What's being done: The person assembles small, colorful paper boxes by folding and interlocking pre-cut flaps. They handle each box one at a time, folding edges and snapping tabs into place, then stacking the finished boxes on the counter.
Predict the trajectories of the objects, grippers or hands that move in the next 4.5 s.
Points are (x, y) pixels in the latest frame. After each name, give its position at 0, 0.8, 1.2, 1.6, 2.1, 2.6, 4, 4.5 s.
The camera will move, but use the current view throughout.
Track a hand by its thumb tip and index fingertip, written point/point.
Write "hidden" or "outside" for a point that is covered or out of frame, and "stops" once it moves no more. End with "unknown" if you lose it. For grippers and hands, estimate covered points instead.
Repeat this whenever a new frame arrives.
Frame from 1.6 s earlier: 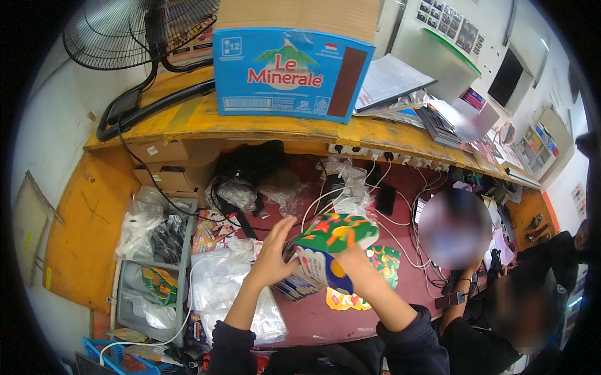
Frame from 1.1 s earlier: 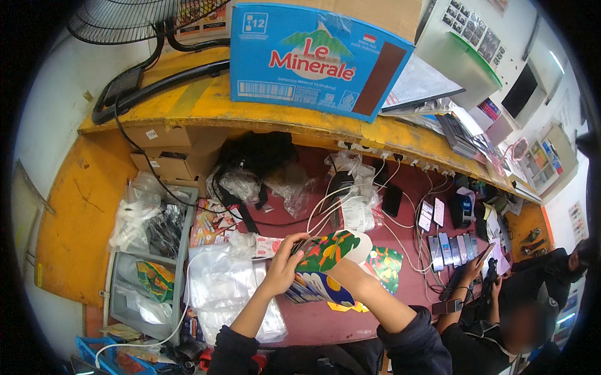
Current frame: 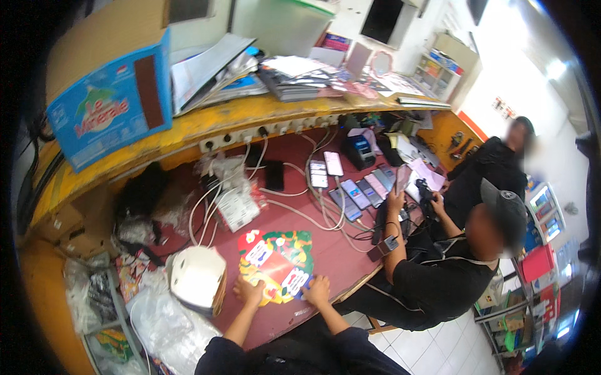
stack of flat paper box blanks: (276, 266) (286, 289) (305, 275) (289, 274) (296, 282) (302, 261) (281, 278) (289, 291)
left hand: (262, 283)/(239, 275) (261, 294)/(254, 286) (261, 288)/(257, 277) (264, 287)/(249, 276) (266, 291)/(256, 280) (265, 273)/(238, 262) (251, 272)/(258, 275) (275, 308)/(277, 298)
right hand: (302, 289)/(316, 277) (304, 299)/(321, 292) (333, 280)/(334, 274) (316, 284)/(320, 274) (318, 289)/(322, 281) (323, 278)/(320, 272) (333, 290)/(328, 264) (313, 310)/(300, 303)

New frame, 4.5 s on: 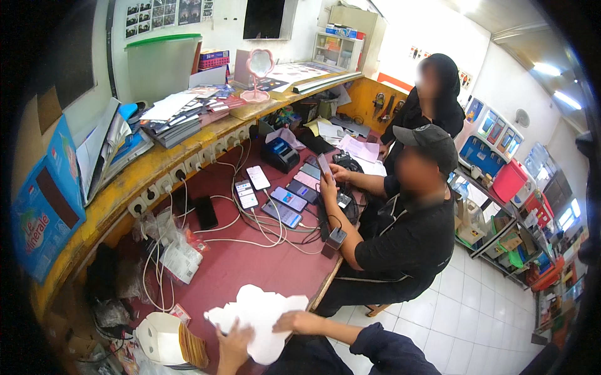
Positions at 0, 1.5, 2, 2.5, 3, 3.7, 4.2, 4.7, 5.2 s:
stack of flat paper box blanks: (256, 321) (252, 308) (259, 326) (252, 324) (266, 318) (263, 319) (264, 327) (236, 310) (246, 309)
left hand: (253, 341)/(249, 332) (220, 315)/(213, 303) (253, 345)/(240, 344) (245, 334)/(239, 335) (250, 333)/(217, 313) (257, 337)/(248, 342) (258, 344)/(252, 342) (237, 348)/(243, 340) (214, 332)/(212, 319)
right hand: (288, 330)/(272, 329) (286, 311)/(280, 303) (280, 340)/(277, 333) (275, 334)/(273, 314) (290, 327)/(281, 319) (264, 334)/(264, 315) (267, 330)/(265, 315) (354, 197)/(357, 187) (349, 217)/(351, 210)

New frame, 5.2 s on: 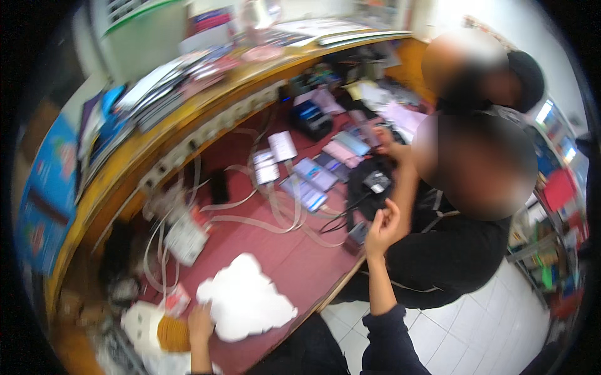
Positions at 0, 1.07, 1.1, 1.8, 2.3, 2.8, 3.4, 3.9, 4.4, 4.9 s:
stack of flat paper box blanks: (246, 299) (234, 293) (234, 292) (237, 289) (237, 289) (237, 289) (233, 287) stops
colorful paper box: hidden hidden hidden hidden hidden hidden hidden hidden (261, 306) (229, 354)
left hand: (211, 316)/(212, 302) (245, 285)/(225, 271) (247, 284)/(227, 270) (242, 253)/(232, 236) (240, 242)/(236, 227) (224, 236)/(230, 234) (257, 316)/(248, 302) (261, 312)/(252, 304) (243, 325)/(245, 316) (222, 344)/(216, 331)
right hand: (377, 213)/(382, 204) (400, 212)/(399, 203) (397, 207)/(396, 198) (289, 239)/(285, 226) (239, 319)/(234, 301) (346, 226)/(347, 212) (317, 262)/(318, 254) (476, 185)/(485, 183) (267, 319)/(274, 288) (238, 341)/(232, 325)

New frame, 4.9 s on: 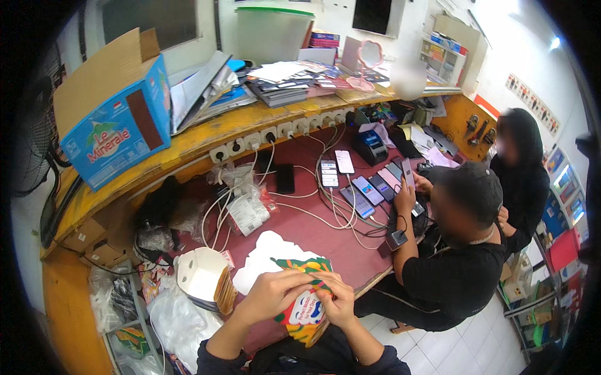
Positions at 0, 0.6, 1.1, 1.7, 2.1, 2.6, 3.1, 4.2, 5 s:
colorful paper box: (306, 300) (301, 266) (291, 268) (292, 300) (298, 317) (303, 281) (306, 304) (284, 291) (299, 329)
left hand: (306, 288)/(306, 274) (280, 276)/(292, 269) (269, 311)/(296, 285) (274, 306)/(292, 290) (279, 316)/(297, 300) (308, 323)/(316, 288) (298, 328)/(308, 317) (278, 306)/(284, 284) (288, 340)/(297, 328)
right hand: (316, 289)/(317, 273) (320, 279)/(325, 284) (302, 303)/(323, 257) (310, 286)/(303, 278) (324, 306)/(308, 302) (321, 291)/(317, 272) (308, 309)/(301, 281) (304, 303)/(309, 295) (311, 307)/(301, 307)

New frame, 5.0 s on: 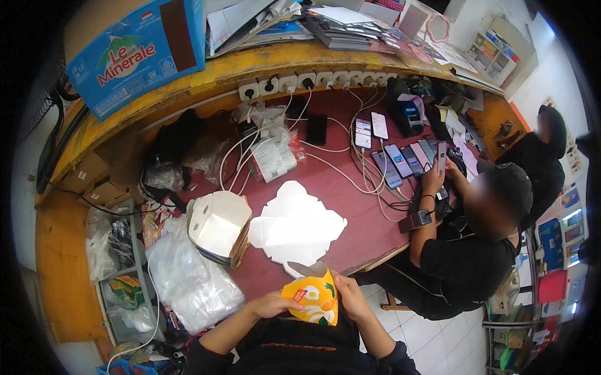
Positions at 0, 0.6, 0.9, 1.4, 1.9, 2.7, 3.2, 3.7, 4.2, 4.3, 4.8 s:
stack of flat paper box blanks: (296, 227) (296, 227) (296, 227) (296, 227) (296, 227) (296, 227) (294, 223) (292, 226) (281, 223) stops
colorful paper box: (312, 295) (316, 304) (313, 307) (316, 269) (279, 237) (227, 218) (220, 226) stops
left hand: (300, 307)/(311, 293) (303, 305)/(316, 294) (300, 306)/(312, 296) (328, 300)/(342, 281) (270, 264)/(270, 260) (195, 214)/(205, 194) (301, 269)/(299, 252) (308, 240)/(302, 220) (308, 242)/(296, 221) (304, 240)/(291, 223) (271, 229)/(269, 222)
right hand: (333, 275)/(319, 272) (343, 297)/(332, 295) (337, 304)/(329, 296) (342, 270)/(342, 259) (335, 216)/(340, 203) (228, 242)/(223, 229) (320, 221)/(343, 206) (324, 220)/(332, 209) (293, 227)/(300, 206) (288, 234)/(296, 211) (269, 237)/(285, 215)

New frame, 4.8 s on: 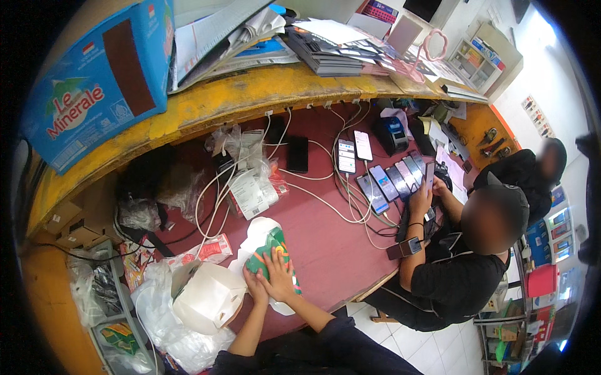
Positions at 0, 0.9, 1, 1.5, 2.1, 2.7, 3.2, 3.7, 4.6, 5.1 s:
stack of flat paper box blanks: (266, 262) (326, 289) (323, 301) (317, 290) (299, 295) (292, 289) (291, 283) (292, 264) (288, 302) (288, 302)
colorful paper box: hidden hidden hidden hidden hidden hidden hidden hidden (331, 306) (328, 288)
left hand: (257, 268)/(254, 259) (293, 284)/(285, 278) (299, 294)/(286, 281) (304, 307)/(297, 295) (288, 315)/(275, 305) (285, 312)/(278, 304) (299, 305)/(296, 281) (314, 294)/(305, 268) (291, 293)/(304, 277) (310, 306)/(320, 294)
right hand: (256, 278)/(270, 252) (350, 295)/(352, 282) (345, 300)/(348, 290) (351, 314)/(350, 306) (304, 306)/(321, 292) (303, 294)/(317, 274) (329, 275)/(340, 259) (329, 256)/(336, 239) (348, 297)/(349, 293) (350, 309)/(357, 315)

